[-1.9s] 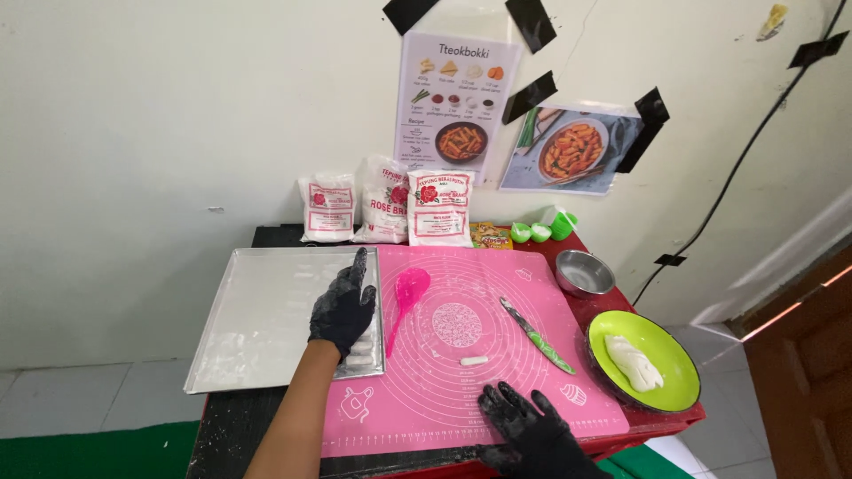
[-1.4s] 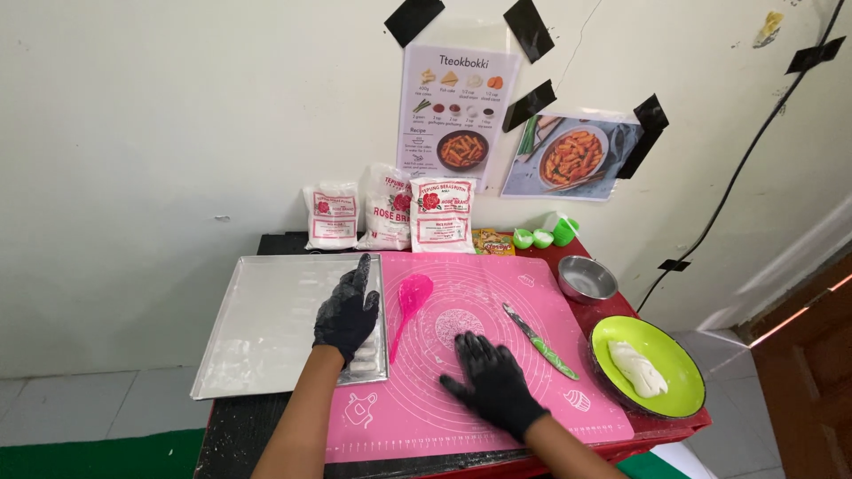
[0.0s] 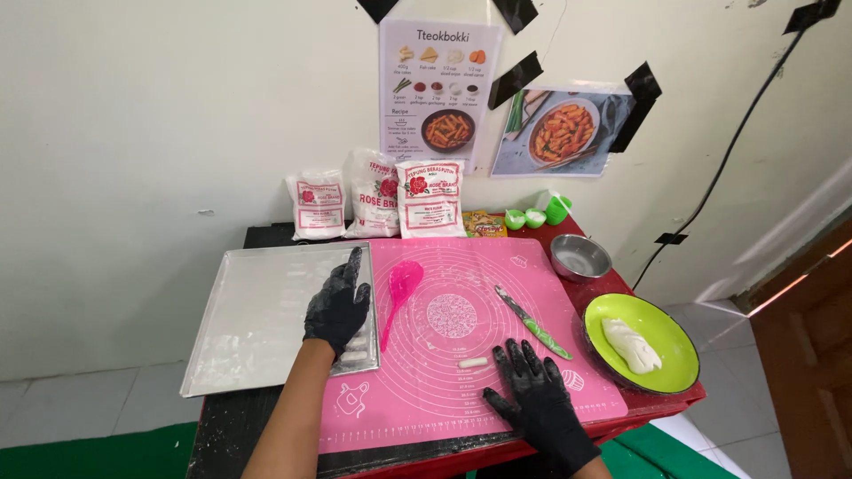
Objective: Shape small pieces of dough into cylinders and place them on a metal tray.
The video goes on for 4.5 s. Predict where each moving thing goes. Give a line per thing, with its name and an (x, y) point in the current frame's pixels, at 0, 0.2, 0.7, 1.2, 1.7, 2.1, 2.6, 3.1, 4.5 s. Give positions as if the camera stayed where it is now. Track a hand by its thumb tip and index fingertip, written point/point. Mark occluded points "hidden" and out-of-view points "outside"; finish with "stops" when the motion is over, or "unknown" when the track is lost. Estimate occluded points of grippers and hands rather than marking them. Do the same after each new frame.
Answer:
small white dough cylinder: (473, 362) (473, 362) (473, 362) (473, 362) (465, 361) (463, 357) (460, 352) (419, 320) (347, 307)
left hand: (364, 288)/(357, 252) (362, 287)/(355, 250) (333, 273)/(320, 246) (340, 274)/(327, 248) (346, 278)/(336, 249) (344, 276)/(334, 248) (344, 275)/(332, 245) (332, 266)/(323, 255) (308, 263)/(303, 260)
right hand: (487, 394)/(498, 350) (480, 392)/(496, 347) (474, 394)/(489, 349) (474, 395)/(488, 349) (466, 374)/(456, 346) (460, 363)/(456, 349) (465, 356)/(463, 350) (427, 318)/(420, 308) (347, 300)/(350, 297)

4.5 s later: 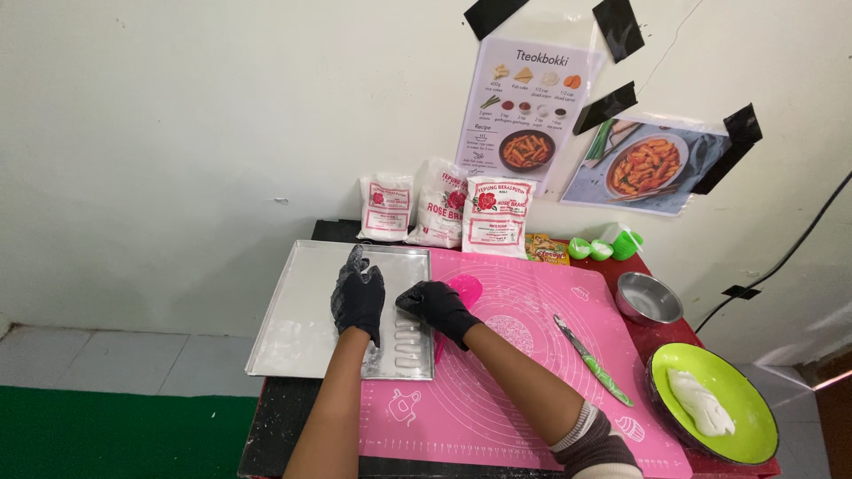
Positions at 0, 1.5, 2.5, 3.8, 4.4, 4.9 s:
left hand: (374, 261)/(368, 258) (400, 276)/(387, 270) (402, 277)/(387, 273) (396, 277)/(390, 253) stops
right hand: (403, 304)/(404, 301) (433, 264)/(438, 246) (460, 256)/(460, 246) (680, 420)/(708, 397) (689, 416)/(716, 417) (702, 420)/(708, 409)

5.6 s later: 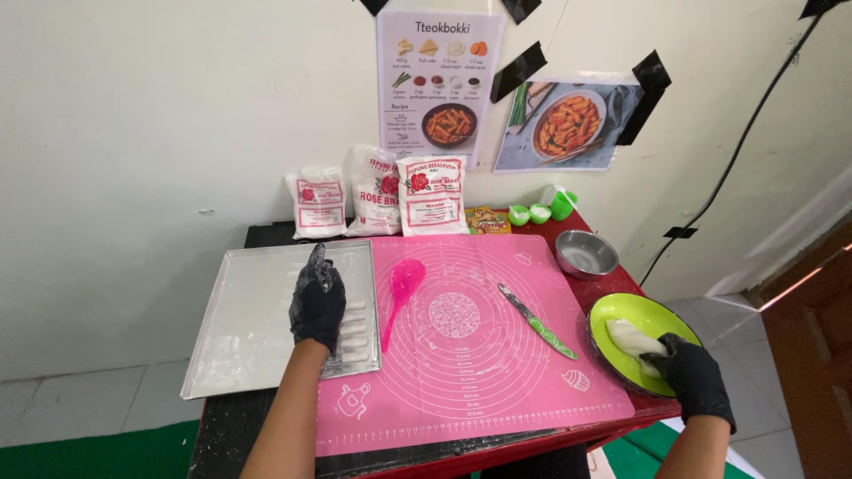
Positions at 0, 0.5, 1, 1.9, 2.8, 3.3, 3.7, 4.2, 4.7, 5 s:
palm-sized piece of white dough: hidden hidden hidden hidden (675, 342) (609, 293) (518, 262) (491, 297) (477, 294) (478, 289)
left hand: (330, 269)/(320, 246) (330, 269)/(320, 247) (327, 268)/(320, 249) (329, 269)/(320, 245) (327, 267)/(319, 245) (326, 260)/(325, 252) (355, 247)/(350, 233) (448, 274)/(441, 255) stops
right hand: (641, 361)/(656, 346) (642, 360)/(658, 340) (643, 359)/(658, 340) (643, 364)/(652, 349) (666, 344)/(667, 346) (632, 289)/(633, 285) (542, 254)/(534, 260) (494, 258)/(495, 283) (491, 256)/(483, 279) (492, 263)/(490, 275)

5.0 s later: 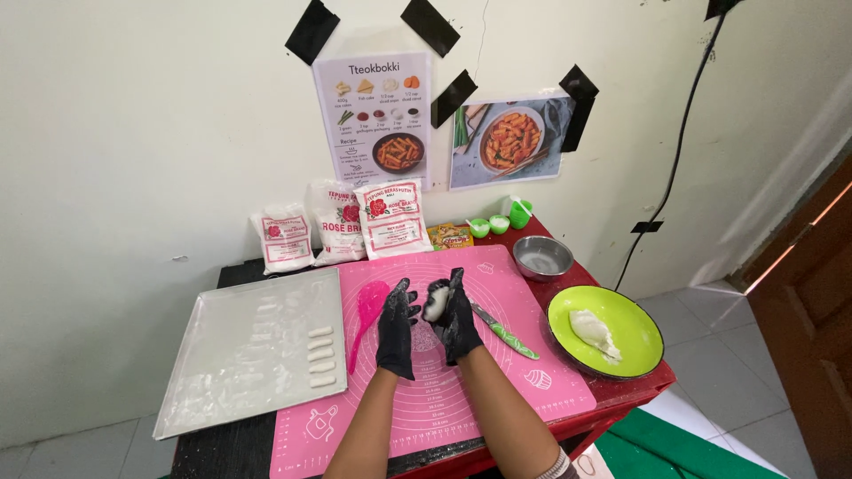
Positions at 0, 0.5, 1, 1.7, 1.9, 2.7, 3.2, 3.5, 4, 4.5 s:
palm-sized piece of white dough: (435, 303) (405, 309) (379, 314) (374, 310) (385, 315) (387, 316) (385, 317) (381, 318) (384, 313) (376, 315)
left hand: (402, 293)/(405, 280) (395, 288)/(385, 281) (364, 292)/(379, 291) (359, 285)/(374, 315) (375, 280)/(394, 296) (369, 293)/(379, 314) (367, 295)/(376, 315) (367, 283)/(375, 306) (363, 288)/(386, 272) (355, 280)/(370, 287)
right hand: (446, 277)/(446, 289) (438, 277)/(401, 282) (468, 268)/(417, 274) (455, 270)/(414, 282) (421, 281)/(411, 280) (409, 298)/(411, 290) (413, 291)/(413, 289) (411, 298)/(410, 291) (388, 331)/(385, 314) (390, 324)/(386, 313)

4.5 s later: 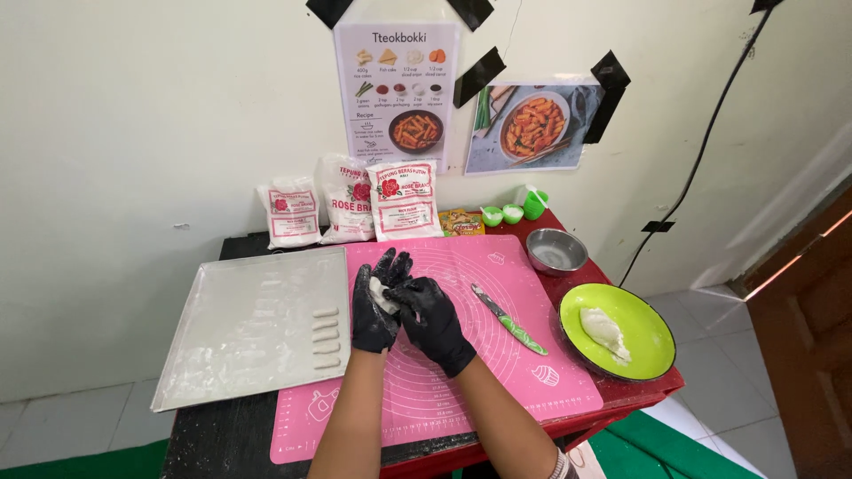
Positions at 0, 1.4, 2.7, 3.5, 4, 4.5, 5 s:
palm-sized piece of white dough: (382, 295) (370, 293) (375, 290) (363, 296) (358, 294) (366, 288) (364, 298)
left hand: (362, 259)/(377, 266) (354, 267)/(373, 258) (366, 276)/(375, 264) (328, 272)/(355, 289) (336, 259)/(369, 270) (367, 274)/(368, 269) (356, 276)/(369, 272)
right hand: (396, 305)/(393, 294) (380, 323)/(383, 313) (394, 313)/(400, 303) (382, 335)/(382, 311) (377, 339)/(381, 322) (390, 330)/(395, 317) (377, 339)/(384, 333)

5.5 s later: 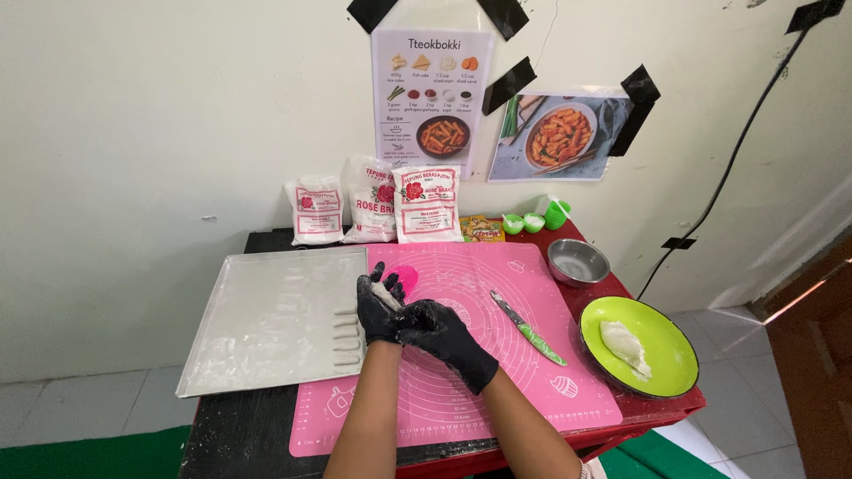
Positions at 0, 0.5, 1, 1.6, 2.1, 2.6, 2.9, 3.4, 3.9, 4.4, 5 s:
palm-sized piece of white dough: (386, 295) (390, 299) (390, 303) (394, 292) (395, 295) (410, 296) (428, 299) (460, 303) (455, 306) (450, 309) hidden
left hand: (364, 273)/(379, 279) (366, 271)/(387, 267) (370, 269)/(395, 267) (370, 267)/(396, 259) (379, 262)/(393, 297) (387, 263)/(411, 288) (444, 293)/(445, 306) (475, 323)/(477, 280) (466, 300)/(472, 260) (430, 281)/(440, 250) (422, 277)/(436, 253)
right hand: (398, 334)/(399, 315) (403, 339)/(409, 325) (402, 332)/(408, 321) (398, 341)/(399, 329) (473, 288)/(462, 281) (456, 276)/(438, 272) (455, 261)/(431, 277) (463, 268)/(438, 278) (477, 281)/(452, 286) (460, 275)/(436, 275) (455, 273)/(441, 285)

